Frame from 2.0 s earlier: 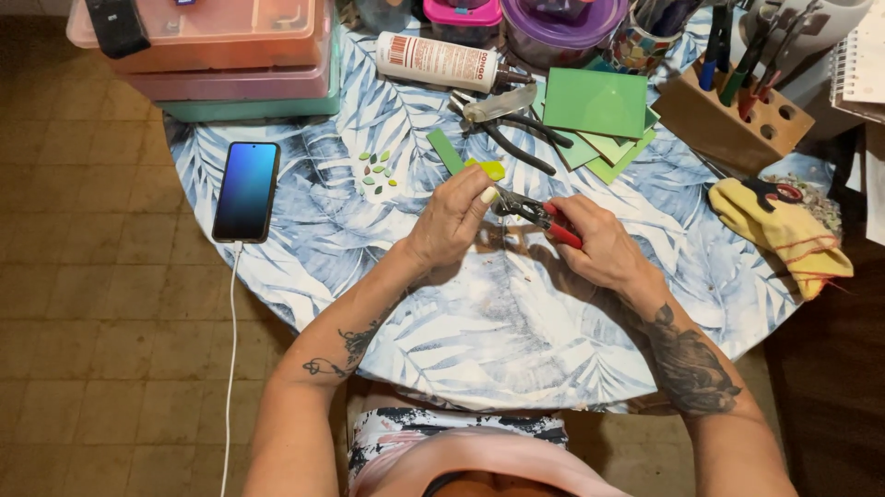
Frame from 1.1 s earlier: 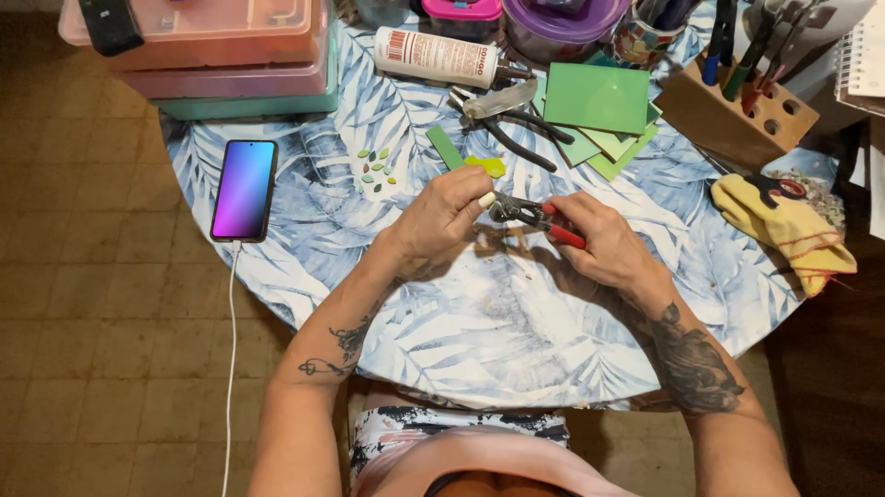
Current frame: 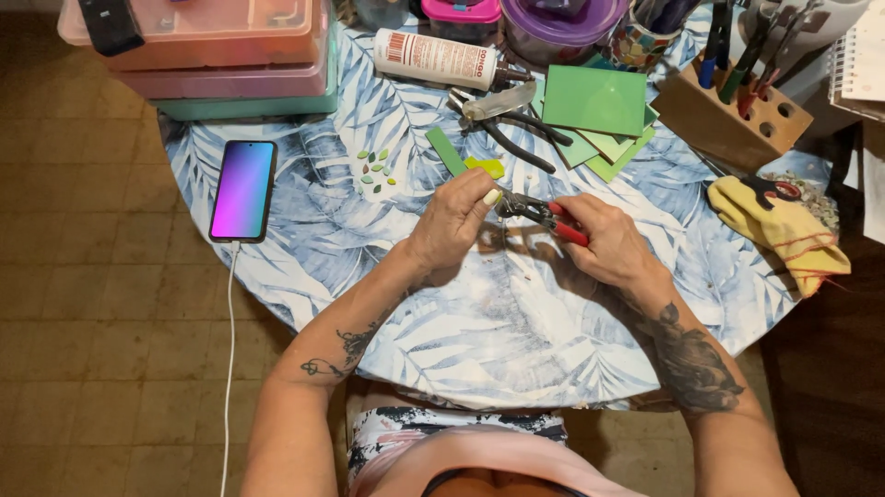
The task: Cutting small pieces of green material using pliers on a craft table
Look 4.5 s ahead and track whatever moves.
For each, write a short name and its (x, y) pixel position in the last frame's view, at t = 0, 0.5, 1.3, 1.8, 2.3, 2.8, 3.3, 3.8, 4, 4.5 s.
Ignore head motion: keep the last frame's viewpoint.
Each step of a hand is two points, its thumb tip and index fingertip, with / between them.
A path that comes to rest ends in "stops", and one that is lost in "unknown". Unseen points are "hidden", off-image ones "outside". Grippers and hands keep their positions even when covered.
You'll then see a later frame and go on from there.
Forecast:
red-handled cutting pliers: (541, 214) (539, 217) (582, 213) (570, 215) (574, 221) (567, 197) (540, 215) stops
small lime-green piece: (501, 197) (497, 201) (523, 216) (531, 234) (539, 232) (509, 203) (498, 195) stops
left hand: (489, 189)/(490, 209) (492, 196)/(488, 207) (515, 215)/(508, 229) (526, 228)/(520, 242) (534, 224)/(534, 242) (503, 195)/(505, 212) (489, 182)/(486, 203) stops
right hand: (560, 239)/(552, 204) (563, 246)/(548, 203) (550, 243)/(544, 217) (531, 244)/(539, 225) (538, 236)/(544, 217) (561, 223)/(559, 199) (560, 244)/(550, 206) stops

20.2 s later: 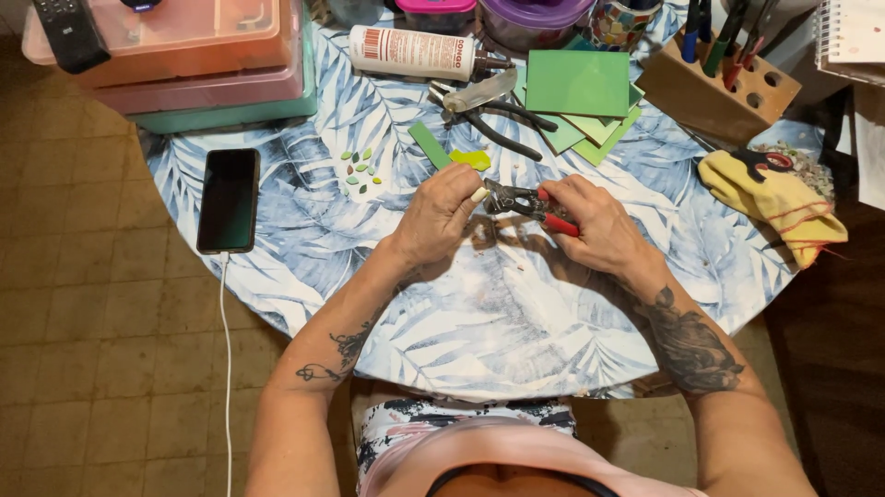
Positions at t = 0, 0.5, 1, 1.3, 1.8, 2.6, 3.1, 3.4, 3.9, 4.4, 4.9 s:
left hand: (482, 190)/(473, 206) (481, 189)/(474, 205) (478, 190)/(474, 204) (479, 190)/(474, 205) (479, 190)/(474, 205) (474, 186)/(472, 202) (475, 183)/(471, 200) (475, 184)/(471, 201) (471, 184)/(469, 201) (474, 184)/(470, 200) (467, 181)/(474, 202)

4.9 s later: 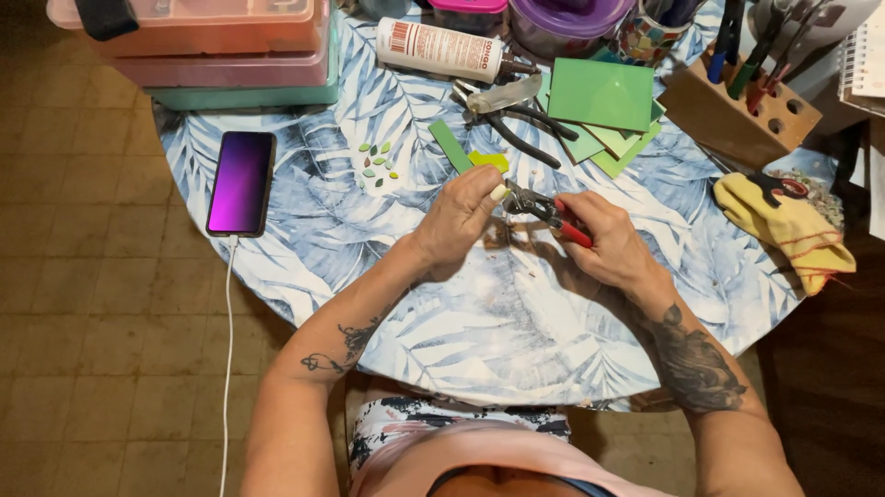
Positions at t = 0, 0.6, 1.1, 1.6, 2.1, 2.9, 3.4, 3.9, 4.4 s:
red-handled cutting pliers: (549, 211) (545, 217) (545, 218) (545, 218) (545, 214) (544, 218) (583, 199) (586, 200) (581, 210)
small lime-green piece: (506, 192) (502, 202) (502, 203) (501, 201) (501, 196) (500, 203) (525, 228) (535, 237) (533, 236)
left hand: (494, 183)/(497, 205) (494, 196)/(504, 203) (494, 195)/(500, 205) (492, 197)/(501, 206) (494, 190)/(502, 198) (495, 201)/(505, 203) (520, 221)/(527, 231) (534, 227)/(524, 243) (526, 215)/(520, 237)
right hand: (567, 236)/(555, 200) (561, 242)/(548, 204) (563, 244)/(548, 206) (564, 245)/(549, 210) (562, 244)/(551, 205) (564, 244)/(549, 204) (543, 226)/(544, 208) (534, 242)/(546, 208) (537, 241)/(546, 215)

